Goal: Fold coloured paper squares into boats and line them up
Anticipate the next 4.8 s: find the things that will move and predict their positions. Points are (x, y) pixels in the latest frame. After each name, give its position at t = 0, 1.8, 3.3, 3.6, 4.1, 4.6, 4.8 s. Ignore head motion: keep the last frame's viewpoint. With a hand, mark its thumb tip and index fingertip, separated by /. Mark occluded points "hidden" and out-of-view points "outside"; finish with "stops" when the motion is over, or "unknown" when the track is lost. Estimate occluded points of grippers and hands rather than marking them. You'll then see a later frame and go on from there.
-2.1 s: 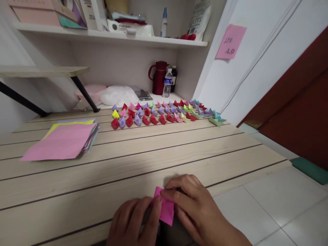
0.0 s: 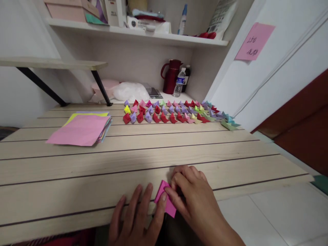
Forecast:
folded magenta paper: (166, 198) (187, 195) (177, 202) (176, 197) (174, 194) stops
right hand: (168, 185)/(174, 191) (216, 210)/(202, 187) (193, 207)/(183, 200) (189, 202)/(184, 202) (185, 196)/(186, 201) stops

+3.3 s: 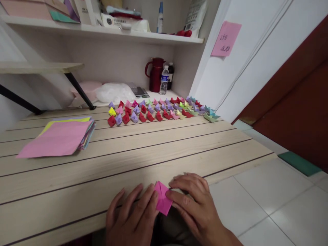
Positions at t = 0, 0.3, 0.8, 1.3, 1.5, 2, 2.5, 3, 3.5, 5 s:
folded magenta paper: (163, 198) (162, 193) (160, 191) (160, 191) (161, 191) (161, 190) (162, 190) (158, 185) (164, 183) (160, 195)
left hand: (150, 209)/(158, 193) (152, 206)/(158, 193) (155, 196)/(154, 198) (156, 198)/(153, 188) (154, 200)/(155, 189) (151, 201)/(158, 186) (150, 197)/(155, 191) (149, 195)/(149, 185) (152, 205)/(162, 188) unknown
right hand: (179, 200)/(168, 196) (174, 196)/(169, 197) (170, 191)/(171, 196) (166, 193)/(171, 194) (167, 192)/(171, 194) (167, 187)/(171, 193) (172, 188)/(167, 182) (172, 190)/(158, 181) (180, 191)/(167, 176) (162, 185)/(164, 189)

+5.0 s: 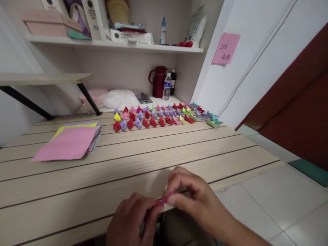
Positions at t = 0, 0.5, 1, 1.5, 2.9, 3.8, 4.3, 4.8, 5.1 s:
folded magenta paper: (164, 200) (141, 128) (147, 131) (153, 133) (151, 141) (147, 143) (148, 142) (151, 140) (156, 135)
right hand: (166, 190)/(168, 195) (144, 132)/(144, 130) (150, 131)/(152, 138) (155, 128)/(156, 138) (151, 135)/(155, 143) (151, 150)/(151, 142) (152, 144)/(150, 143) (150, 137)/(154, 140) (154, 132)/(154, 134)

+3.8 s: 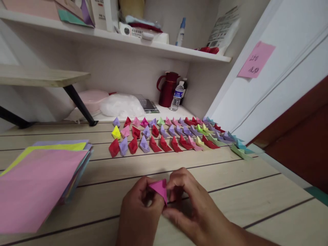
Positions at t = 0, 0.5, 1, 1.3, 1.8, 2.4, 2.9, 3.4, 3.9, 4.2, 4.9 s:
folded magenta paper: (160, 189) (163, 190) (168, 187) (176, 180) (174, 193) (169, 186) (164, 186) (167, 178) (166, 179) (163, 181) (176, 198)
left hand: (158, 195)/(160, 188) (159, 196)/(162, 194) (167, 190)/(157, 174) (168, 181)/(163, 169) (171, 183)/(167, 196) (164, 177)/(162, 193) (164, 178)/(158, 189) (171, 186)/(169, 185) (169, 186)/(167, 192) (162, 183)/(161, 187) (173, 195)/(176, 204)
right hand: (169, 211)/(170, 197) (170, 198)/(167, 196) (168, 184)/(172, 187) (174, 175)/(174, 177) (170, 185)/(168, 176) (189, 169)/(170, 207) (170, 189)/(168, 202) (171, 181)/(170, 198) (171, 183)/(170, 202) (165, 189)/(163, 181) (174, 190)/(174, 192)

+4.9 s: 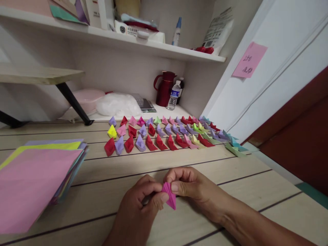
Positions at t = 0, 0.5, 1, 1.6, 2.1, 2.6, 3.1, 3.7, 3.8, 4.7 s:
folded magenta paper: (169, 195) (163, 181) (170, 169) (163, 180) (161, 181) (163, 181) (163, 185) (163, 180) (164, 181) (162, 189)
left hand: (166, 192)/(170, 201) (156, 179)/(155, 178) (158, 180)/(162, 183) (159, 178)/(152, 215) (158, 176)/(152, 205) (160, 178)/(160, 196) (159, 178)/(157, 202) (153, 174)/(143, 170) (155, 177)/(145, 170) (163, 188)/(163, 191)
right hand: (167, 187)/(168, 189) (165, 178)/(168, 182) (173, 169)/(174, 172) (168, 176)/(170, 180) (168, 182)/(165, 185) (165, 199)/(162, 176) (164, 199)/(158, 175) (165, 180)/(163, 183) (164, 182)/(163, 184) (164, 181)/(166, 192)

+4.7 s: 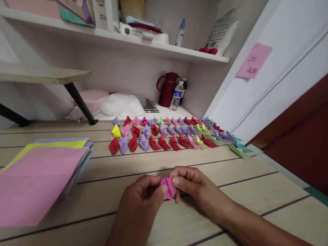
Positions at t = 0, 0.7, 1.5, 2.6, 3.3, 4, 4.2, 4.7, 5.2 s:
folded magenta paper: (168, 188) (160, 189) (164, 186) (167, 188) (166, 186) (169, 185) (167, 187) (174, 174) (167, 181)
left hand: (168, 186)/(168, 190) (161, 189)/(160, 193) (164, 186)/(162, 193) (166, 193)/(164, 201) (161, 192)/(164, 195) (161, 192)/(164, 192) (161, 189)/(163, 187) (160, 181)/(159, 183) (161, 176)/(152, 209)
right hand: (170, 179)/(171, 191) (168, 191)/(166, 174) (168, 199)/(160, 177) (174, 195)/(163, 184) (173, 193)/(163, 182) (174, 192)/(171, 189) (172, 191)/(172, 191) (177, 167)/(180, 172) (174, 182)/(172, 183)

